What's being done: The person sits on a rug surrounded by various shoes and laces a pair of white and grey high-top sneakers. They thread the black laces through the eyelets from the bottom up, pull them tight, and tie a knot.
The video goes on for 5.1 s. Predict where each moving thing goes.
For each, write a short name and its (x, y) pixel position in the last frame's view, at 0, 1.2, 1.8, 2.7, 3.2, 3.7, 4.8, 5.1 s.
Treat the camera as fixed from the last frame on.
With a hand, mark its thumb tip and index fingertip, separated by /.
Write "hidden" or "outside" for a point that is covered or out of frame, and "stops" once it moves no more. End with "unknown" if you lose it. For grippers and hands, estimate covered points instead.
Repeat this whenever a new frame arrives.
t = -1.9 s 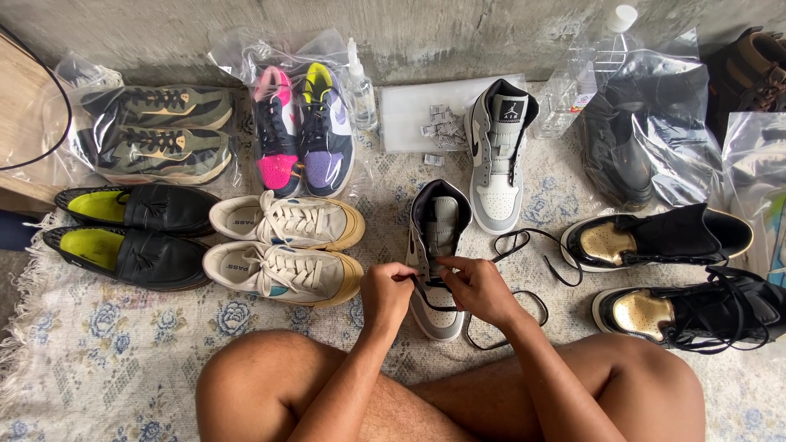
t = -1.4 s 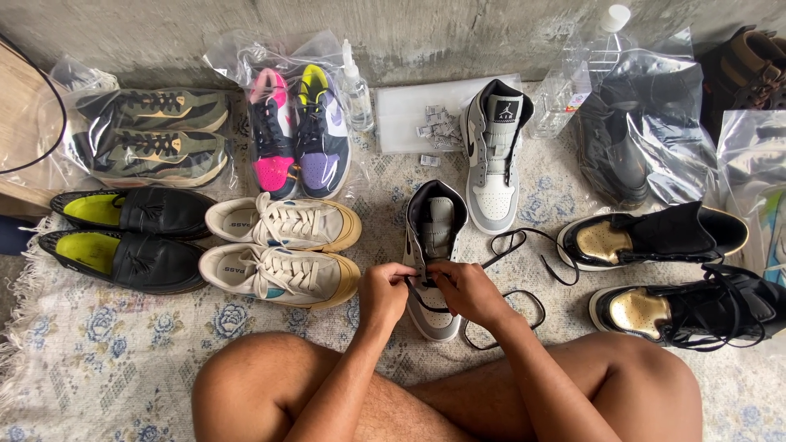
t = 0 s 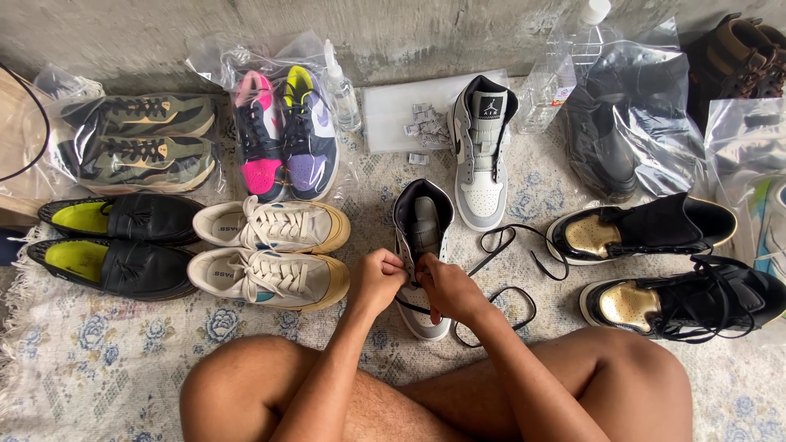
black shoelace: (424, 302) (436, 286) (420, 281) (428, 282) (438, 279) (442, 280) (426, 283) (437, 281)
left hand: (404, 280)/(403, 270) (411, 276)/(400, 260) (225, 230)/(234, 201) (411, 287)/(417, 272) (411, 289)/(414, 272) (412, 283)/(415, 277) (397, 281)/(416, 263) (402, 285)/(418, 264)
right hand: (422, 282)/(418, 275) (451, 272)/(454, 269) (445, 274)/(448, 271) (445, 274)/(449, 273) (488, 267)/(491, 265) (528, 263)/(530, 264) (439, 281)/(440, 276) (487, 275)/(486, 271)

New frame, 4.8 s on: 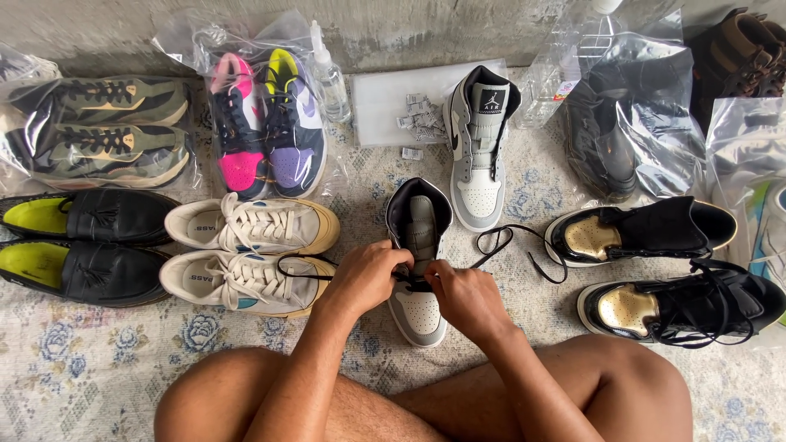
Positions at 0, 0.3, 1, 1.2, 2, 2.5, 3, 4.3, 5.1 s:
black shoelace: (418, 282) (429, 280) (413, 281) (412, 280) (411, 279) (425, 277) (413, 280) (423, 282) (441, 278)
left hand: (387, 280)/(407, 260) (392, 284)/(409, 261) (394, 280)/(407, 264) (391, 274)/(408, 258) (385, 278)/(403, 264) (389, 283)/(402, 266) (393, 285)/(403, 275) (390, 271)/(396, 278) (395, 282)/(393, 285)
right hand: (432, 280)/(433, 276) (481, 275)/(480, 269) (422, 278)/(417, 271) (426, 282)/(423, 277) (423, 280)/(423, 275) (477, 265)/(479, 260) (427, 276)/(421, 265) (438, 276)/(441, 274) (554, 265)/(557, 266)

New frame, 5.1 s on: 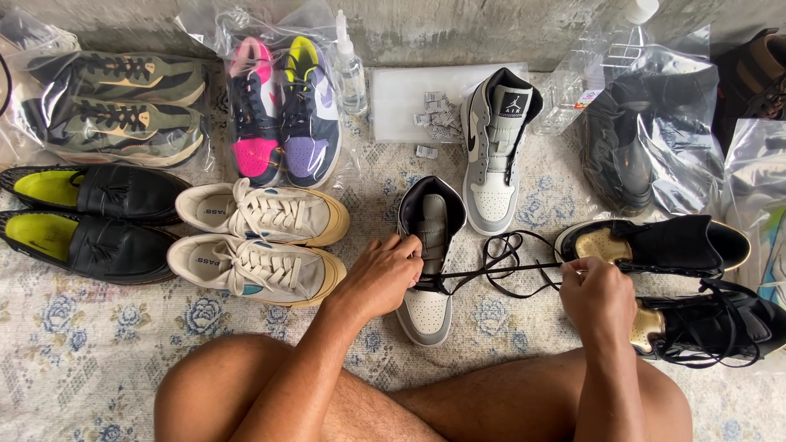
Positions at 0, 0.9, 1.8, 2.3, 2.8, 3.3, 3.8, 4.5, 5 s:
black shoelace: (452, 279) (425, 280) (427, 279) (440, 281) (437, 282) stops
left hand: (407, 279)/(405, 281) (407, 284)/(410, 284) (395, 278)/(422, 255) (399, 284)/(421, 257) (411, 286)/(424, 261) (410, 294)/(423, 272) (408, 287)/(429, 264) (413, 299)/(424, 273) (411, 275)/(412, 264)
right hand: (569, 274)/(571, 275) (433, 279)/(432, 276) (437, 276)/(436, 274) (468, 278)/(467, 277) (456, 281)/(458, 275) (458, 279)/(466, 284) (449, 287)/(450, 290) (459, 279)/(461, 281) (448, 273)/(461, 265)

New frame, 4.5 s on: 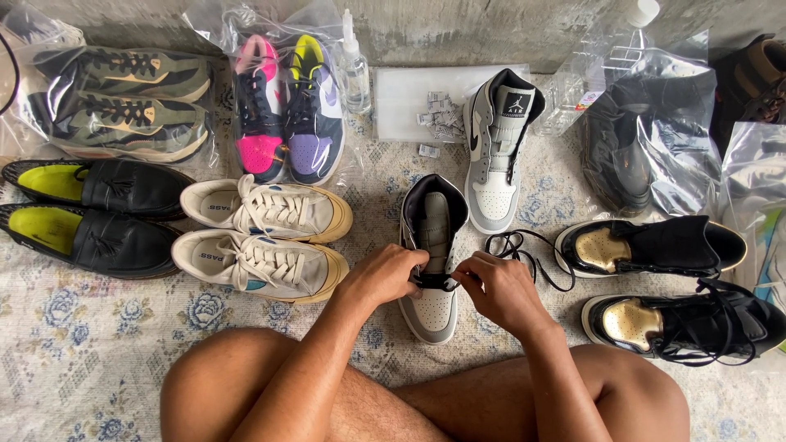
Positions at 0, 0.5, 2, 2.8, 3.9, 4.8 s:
black shoelace: (436, 281) (436, 282) (439, 284) (437, 283) (435, 287) (450, 314)
left hand: (414, 297)/(425, 271) (413, 272)/(414, 262) (429, 265)/(406, 214) (426, 264)/(405, 217) (381, 291)/(382, 299) (200, 271)/(218, 297)
right hand: (461, 277)/(462, 279) (449, 271)/(462, 263) (458, 280)/(467, 292) (455, 278)/(462, 294) (450, 297)/(468, 287) (550, 293)/(551, 332)

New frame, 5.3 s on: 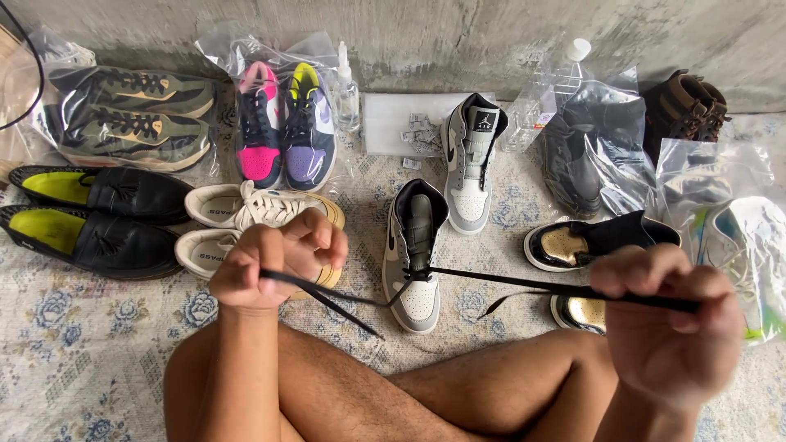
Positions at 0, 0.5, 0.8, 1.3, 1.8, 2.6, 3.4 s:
left hand: (264, 274)/(267, 282) (385, 277)/(375, 271) (397, 277)/(387, 277) (392, 278)/(382, 287) (398, 280)/(402, 272) (406, 271)/(414, 272) (408, 282)/(417, 266)
right hand: (711, 286)/(684, 332) (446, 287)/(458, 268) (419, 285)/(429, 284) (425, 290)/(431, 294) (416, 308)/(435, 299) stops

